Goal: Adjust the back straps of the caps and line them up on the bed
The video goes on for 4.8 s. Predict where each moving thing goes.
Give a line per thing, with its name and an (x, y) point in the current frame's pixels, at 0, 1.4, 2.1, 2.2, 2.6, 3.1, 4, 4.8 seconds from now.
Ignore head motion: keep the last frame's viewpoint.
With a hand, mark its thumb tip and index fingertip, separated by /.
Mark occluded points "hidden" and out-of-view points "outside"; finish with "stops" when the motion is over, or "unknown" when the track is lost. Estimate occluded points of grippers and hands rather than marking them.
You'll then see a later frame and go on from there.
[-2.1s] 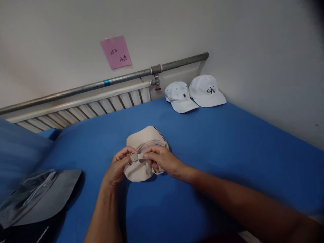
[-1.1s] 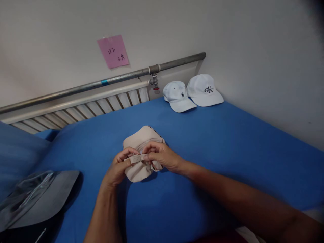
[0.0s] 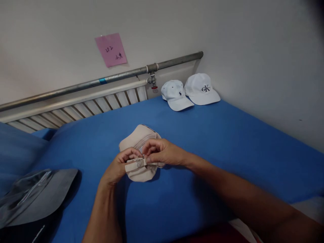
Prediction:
left hand: (141, 163)/(140, 157) (130, 157)/(127, 154) (126, 156)/(126, 156) (126, 155)/(126, 156) (125, 161)/(125, 163) (129, 162)/(124, 169) (130, 165)/(123, 170) (134, 165)/(129, 169)
right hand: (146, 162)/(144, 155) (151, 157)/(144, 157) (133, 162)/(129, 159) (131, 163)/(129, 158) (134, 160)/(131, 160) (139, 160)/(132, 159) (138, 164)/(134, 161) (139, 162)/(137, 161)

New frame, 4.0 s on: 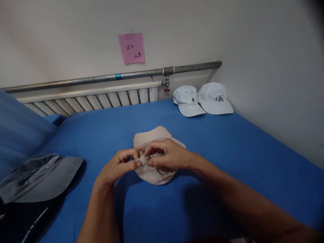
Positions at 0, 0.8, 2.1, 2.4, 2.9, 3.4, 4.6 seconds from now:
left hand: (142, 162)/(134, 166) (146, 163)/(140, 167) (144, 156)/(150, 149) (145, 155)/(150, 148) (147, 156)/(150, 149) (148, 156)/(150, 149) (148, 152)/(146, 148)
right hand: (150, 163)/(146, 159) (149, 161)/(147, 160) (155, 158)/(148, 154) (154, 162)/(147, 159) (153, 164)/(156, 164) (157, 158)/(159, 161) (157, 158)/(155, 158)

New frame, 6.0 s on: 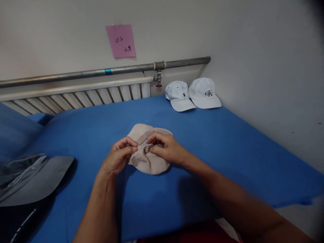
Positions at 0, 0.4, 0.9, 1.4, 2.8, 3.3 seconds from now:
left hand: (138, 148)/(135, 146) (138, 148)/(134, 147) (140, 152)/(141, 147) (141, 151)/(143, 146) (150, 159)/(150, 158) (141, 157)/(140, 162)
right hand: (151, 148)/(148, 145) (151, 152)/(148, 150) (149, 153)/(147, 154) (150, 153)/(148, 153) (151, 154)/(150, 150) (160, 146)/(160, 142)

